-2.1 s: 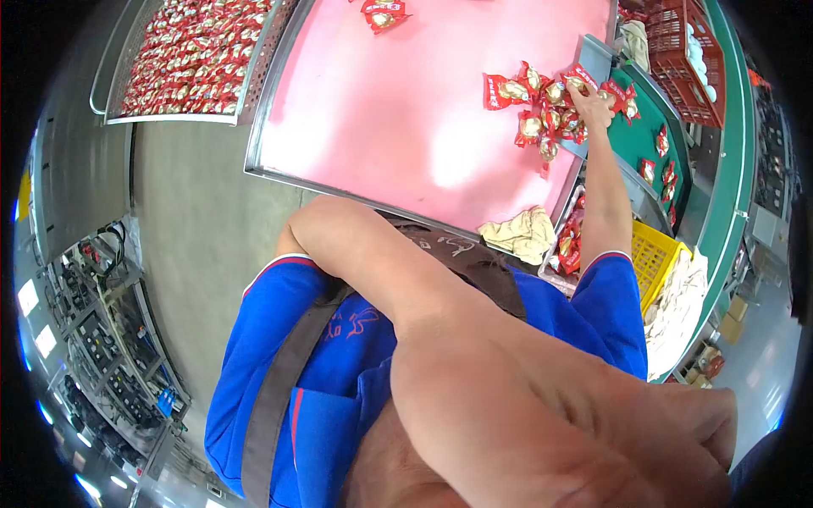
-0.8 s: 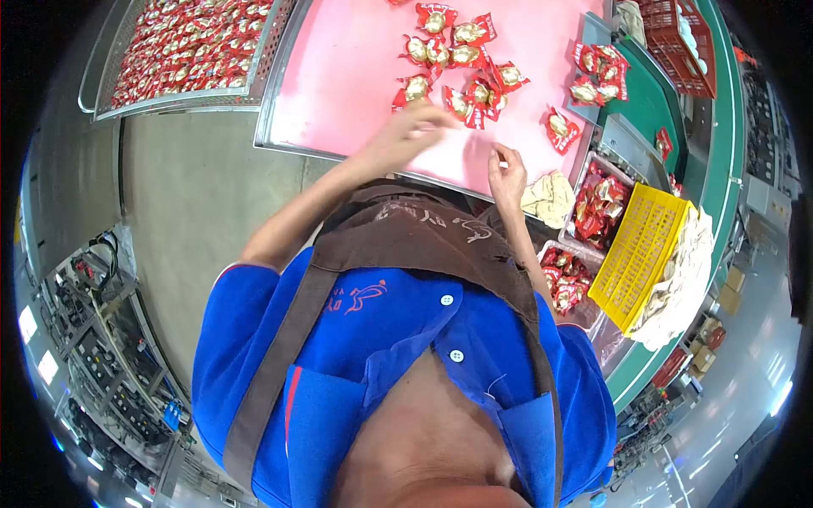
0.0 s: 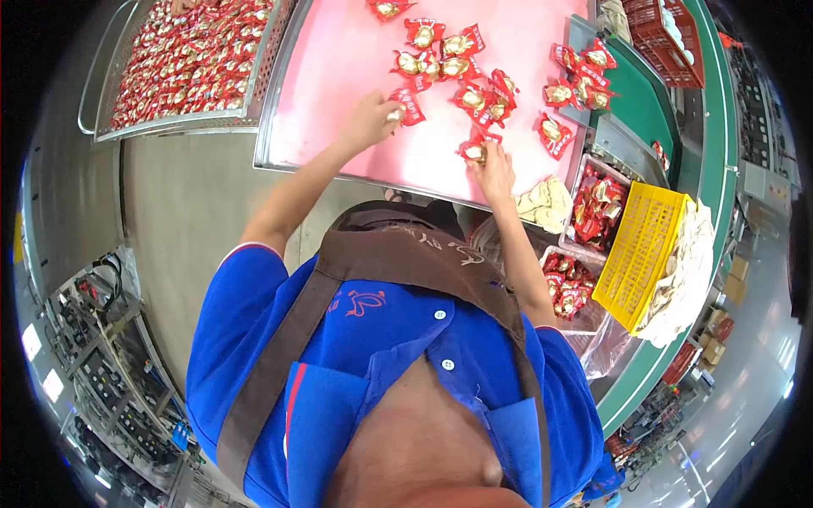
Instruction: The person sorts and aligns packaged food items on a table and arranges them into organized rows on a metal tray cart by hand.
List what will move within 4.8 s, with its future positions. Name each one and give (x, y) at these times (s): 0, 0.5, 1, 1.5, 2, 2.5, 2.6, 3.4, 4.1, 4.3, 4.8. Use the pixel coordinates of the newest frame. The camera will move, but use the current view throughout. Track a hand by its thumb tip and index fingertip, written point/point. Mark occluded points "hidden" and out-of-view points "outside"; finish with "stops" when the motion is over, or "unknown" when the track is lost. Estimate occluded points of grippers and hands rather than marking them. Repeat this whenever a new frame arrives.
red and gold food packet: (401, 110) (414, 144) (414, 144) (414, 144) (414, 144) (414, 144) (414, 147) (404, 144) (160, 42) (162, 27) (181, 20)
red and gold food packet: (476, 150) (442, 149) (442, 149) (442, 149) (442, 149) (442, 149) (440, 151) (428, 151) (170, 34) (171, 21) (187, 20)
red and gold food packet: (406, 62) (406, 62) (409, 69) (390, 142) (390, 146) (390, 146) (390, 147) (383, 138) (158, 48) hidden hidden
red and gold food packet: (498, 107) (527, 112) (515, 133) (461, 151) (461, 159) (461, 159) (458, 158) (450, 149) (186, 24) hidden hidden
red and gold food packet: (428, 66) (428, 66) (428, 66) (428, 66) (429, 62) (370, 131) (368, 135) (345, 144) (115, 61) hidden hidden
red and gold food packet: (473, 99) (473, 99) (473, 99) (473, 99) (470, 94) (480, 148) (476, 148) (470, 159) (198, 15) hidden hidden
left hand: (397, 121)/(402, 109) (413, 100)/(404, 95) (419, 76)/(409, 51) (399, 152)/(377, 153) (410, 70)/(425, 55) (381, 145)/(372, 128) (383, 146)/(372, 128) (401, 150)/(415, 138) (163, 51)/(164, 33) (163, 34)/(167, 19) (181, 25)/(187, 22)
right hand: (472, 160)/(483, 145) (491, 131)/(505, 117) (490, 144)/(510, 142) (456, 144)/(469, 155) (458, 88)/(477, 89) (473, 172)/(477, 150) (467, 173)/(473, 150) (435, 169)/(431, 145) (181, 41)/(171, 32) (178, 27)/(173, 18) (184, 30)/(191, 17)

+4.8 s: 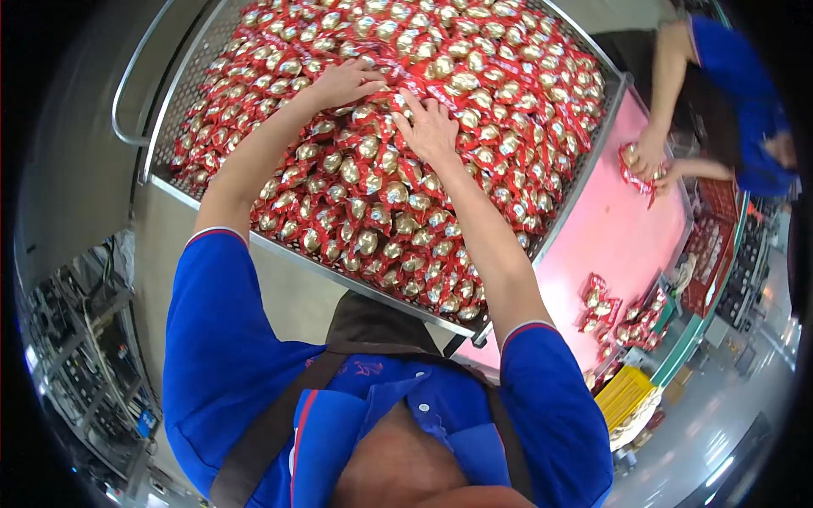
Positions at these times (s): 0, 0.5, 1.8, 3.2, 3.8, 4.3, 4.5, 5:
bunch of red and gold packets: (642, 320) (642, 320) (642, 320) (642, 320) (648, 320) (612, 309) (589, 300) (584, 284)
left hand: (381, 89)/(383, 80) (451, 109)/(453, 90) outside outside (652, 479)/(664, 476) (641, 389)/(655, 383) (586, 349)/(600, 342) (548, 361)/(558, 358)
right hand: (395, 118)/(406, 92) (521, 263)/(526, 251) outside (675, 493)/(684, 487) (666, 338)/(674, 337) (627, 317)/(639, 313) (611, 314)/(621, 307) (603, 355)/(606, 356)

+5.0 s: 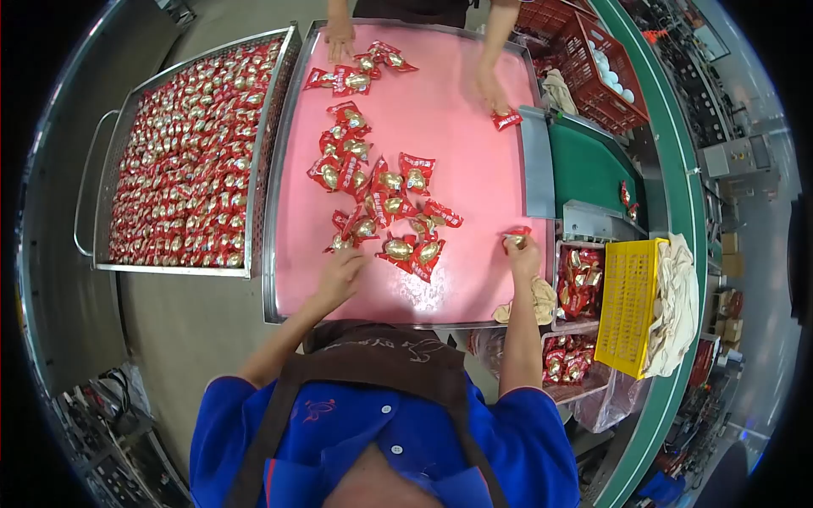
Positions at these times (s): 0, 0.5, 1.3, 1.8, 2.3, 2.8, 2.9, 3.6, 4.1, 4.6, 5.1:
red and gold food packet: (398, 250) (368, 278) (365, 290) (365, 290) (365, 290) (367, 289) (368, 286) (357, 298) (157, 247) (103, 247) (119, 256)
red and gold food packet: (516, 237) (444, 279) (387, 281) (387, 281) (387, 281) (388, 281) (388, 280) (376, 294) (172, 241) (110, 247) (126, 256)
red and gold food packet: (343, 241) (343, 241) (319, 270) (343, 295) (343, 295) (344, 288) (345, 286) (329, 296) (134, 254) (95, 248) hidden
red and gold food packet: (427, 255) (427, 255) (430, 273) (411, 281) (411, 281) (409, 283) (410, 282) (393, 290) (181, 234) (115, 245) hidden
red and gold food packet: (362, 227) (362, 227) (362, 227) (357, 229) (320, 280) (327, 282) (329, 281) (332, 279) (165, 235) (103, 247) hidden
red and gold food packet: (424, 227) (424, 227) (424, 227) (424, 227) (447, 271) (428, 278) (428, 281) (404, 297) (172, 230) hidden hidden
left hand: (358, 268)/(365, 257) (376, 288)/(365, 279) (335, 281)/(322, 275) (364, 259)/(350, 247) (330, 295)/(328, 280) (359, 315)/(357, 287) (365, 314)/(368, 285) (349, 302)/(361, 287) (159, 264)/(153, 246) (100, 257)/(103, 246) (117, 259)/(122, 254)
right hand: (513, 240)/(525, 240) (432, 293)/(444, 272) (427, 286)/(434, 269) (418, 241)/(431, 222) (453, 281)/(469, 269) (419, 292)/(433, 272) (418, 295)/(433, 272) (384, 312)/(372, 289) (189, 258)/(164, 239) (112, 261)/(111, 245) (121, 262)/(118, 253)

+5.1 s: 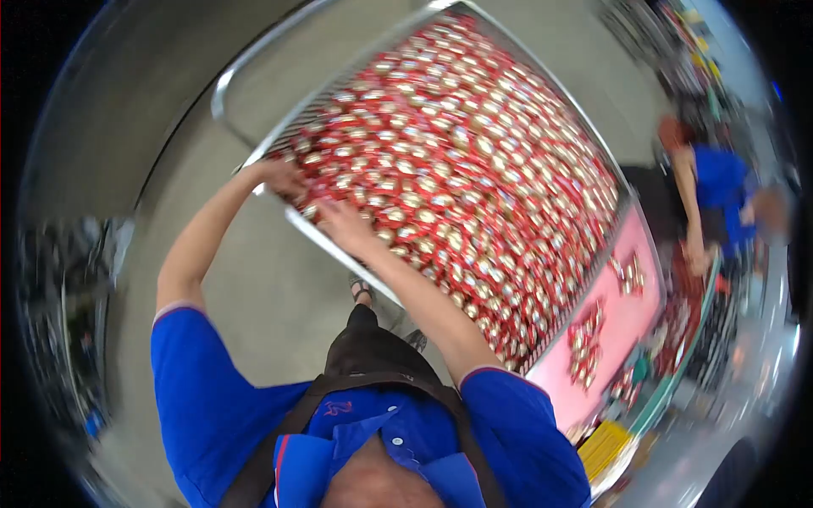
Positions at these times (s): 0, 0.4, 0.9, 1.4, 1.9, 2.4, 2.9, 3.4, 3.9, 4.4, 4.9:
red and gold food packet: (305, 197) (323, 214) hidden hidden hidden hidden hidden hidden hidden hidden hidden
red and gold food packet: (316, 206) (337, 227) hidden hidden hidden hidden hidden hidden hidden hidden hidden
red and gold food packet: hidden (605, 359) (587, 357) (564, 417) (554, 394) (554, 394) (554, 394) (554, 394) (554, 394) (559, 398) (546, 400)
red and gold food packet: hidden hidden (597, 338) (585, 330) (559, 396) (557, 396) (557, 396) (557, 396) (557, 396) (553, 394) (538, 392)
red and gold food packet: hidden (588, 380) (588, 380) (588, 380) (590, 382) (568, 404) (563, 398) (563, 401) (563, 401) (562, 397) (547, 401)
red and gold food packet: hidden hidden hidden (588, 354) (588, 354) (588, 356) (574, 388) (563, 402) (563, 402) (560, 397) (543, 395)
red and gold food packet: hidden hidden (580, 373) (580, 373) (580, 373) (580, 373) (580, 373) (578, 384) (562, 400) (570, 401) (552, 407)
red and gold food packet: hidden hidden hidden (595, 389) (595, 389) (595, 389) (595, 389) (595, 389) (579, 387) (557, 389) (538, 383)
left hand: (297, 197)/(305, 192) (303, 191)/(309, 183) (592, 348)/(593, 345) (578, 340)/(586, 328) (565, 395)/(570, 387) (587, 369)/(592, 357) (565, 390)/(581, 384) (573, 390)/(585, 382) (566, 388)/(581, 377) (545, 400)/(560, 394) (536, 401)/(546, 398)
right hand: (320, 226)/(316, 201) (505, 314)/(507, 302) (574, 358)/(582, 352) (560, 418)/(567, 415) (589, 393)/(588, 390) (569, 409)/(574, 405) (571, 406)/(577, 399) (577, 393)/(586, 386) (563, 406)/(567, 404) (553, 409)/(568, 401) (541, 409)/(554, 401)

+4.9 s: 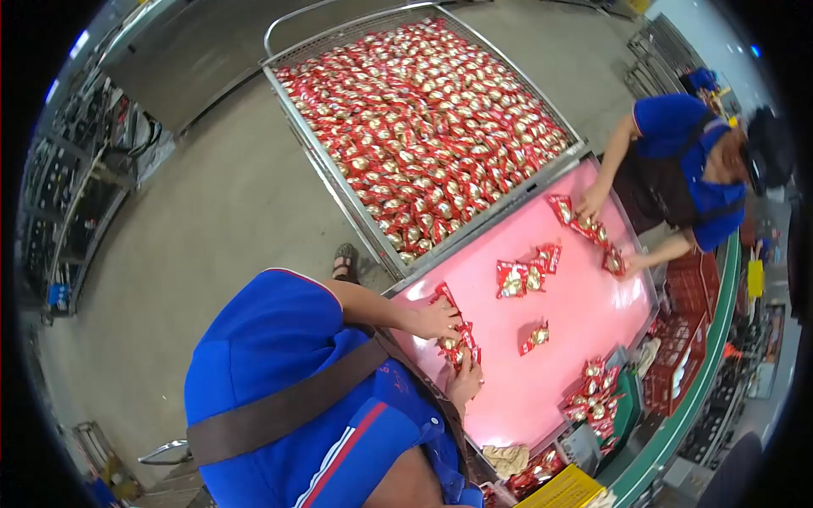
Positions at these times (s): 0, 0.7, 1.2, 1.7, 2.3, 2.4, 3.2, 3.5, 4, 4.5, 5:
red and gold food packet: (457, 343) (284, 62) (300, 65) (320, 76) hidden hidden hidden hidden hidden hidden hidden
red and gold food packet: (450, 333) (284, 73) (301, 81) (309, 96) hidden hidden hidden hidden hidden hidden hidden
red and gold food packet: (464, 356) (300, 82) (313, 89) hidden hidden hidden hidden hidden hidden hidden hidden
red and gold food packet: (446, 315) (273, 59) hidden hidden hidden hidden hidden hidden hidden hidden hidden
red and gold food packet: (470, 367) (313, 90) hidden hidden hidden hidden hidden hidden hidden hidden hidden
red and gold food packet: (442, 300) (264, 50) hidden hidden hidden hidden hidden hidden hidden hidden hidden
red and gold food packet: hidden hidden hidden hidden hidden hidden hidden hidden (534, 414) (502, 405) (492, 391)
red and gold food packet: hidden hidden hidden hidden hidden hidden hidden hidden hidden (516, 340) (466, 336)
bunch of red and gold packets: (594, 396) (594, 396) (594, 396) (594, 396) (594, 396) (603, 397) (580, 383) (548, 353) (525, 309) stops
left hand: (442, 337)/(457, 338) (275, 74)/(289, 67) (295, 74)/(304, 74) (302, 77)/(307, 75) (480, 253)/(491, 227) (479, 255)/(489, 231) (481, 260)/(487, 236) (482, 262)/(484, 240) (476, 258)/(483, 238) (506, 326)/(520, 328) (463, 352)/(466, 330)
right hand: (452, 360)/(469, 347) (292, 95)/(297, 74) (294, 90)/(309, 77) (332, 121)/(341, 104) (544, 381)/(570, 380) (580, 398)/(602, 404) (600, 390)/(600, 393) (571, 345)/(577, 343) (537, 387)/(541, 392) (496, 401)/(508, 395) (480, 385)/(496, 386)

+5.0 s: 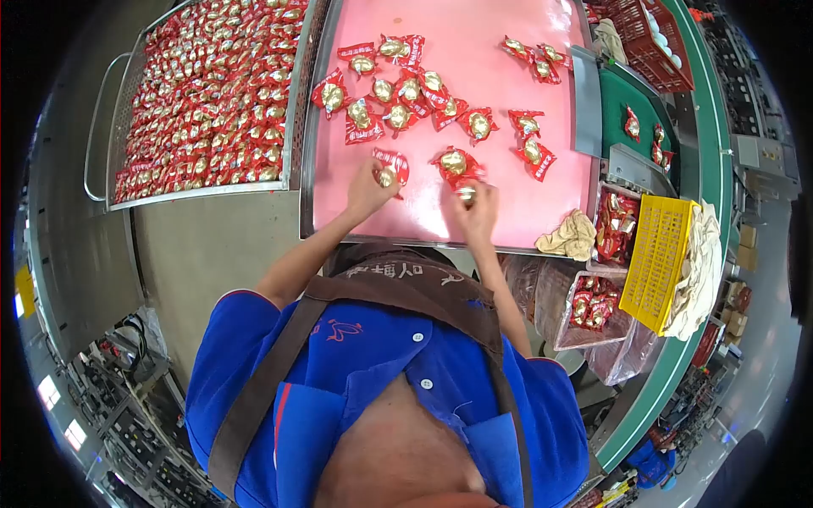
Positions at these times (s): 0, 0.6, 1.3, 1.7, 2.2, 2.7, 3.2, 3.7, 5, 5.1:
red and gold food packet: (466, 192) (415, 195) (415, 195) (415, 195) (415, 195) (403, 204) (338, 145) (114, 191) hidden hidden
red and gold food packet: (387, 171) (391, 192) (391, 192) (391, 192) (391, 192) (387, 206) (328, 143) (117, 192) hidden hidden
red and gold food packet: (455, 164) (445, 153) (437, 192) (436, 198) (436, 198) (400, 173) (357, 146) (116, 187) hidden hidden
red and gold food packet: (399, 116) (399, 113) (369, 191) (369, 193) (369, 193) (343, 170) (313, 144) (116, 197) hidden hidden
red and gold food packet: (478, 123) (478, 123) (478, 123) (472, 135) (456, 207) (424, 182) (380, 149) hidden hidden hidden
red and gold food packet: (361, 119) (361, 119) (361, 119) (367, 122) (341, 171) (319, 161) (293, 150) (106, 207) hidden hidden
left hand: (403, 186)/(386, 166) (406, 126)/(403, 110) (377, 203)/(365, 184) (355, 118)/(372, 103) (340, 175)/(336, 166) (382, 221)/(384, 187) (324, 165)/(329, 143) (120, 201)/(114, 187) (161, 108)/(163, 100) (206, 81)/(207, 74)
right hand: (454, 197)/(469, 183) (444, 163)/(458, 153) (456, 179)/(451, 159) (470, 147)/(474, 133) (449, 205)/(461, 188) (417, 215)/(413, 189) (377, 162)/(362, 135) (139, 181)/(124, 179) (311, 94)/(315, 83) (324, 100)/(327, 85)

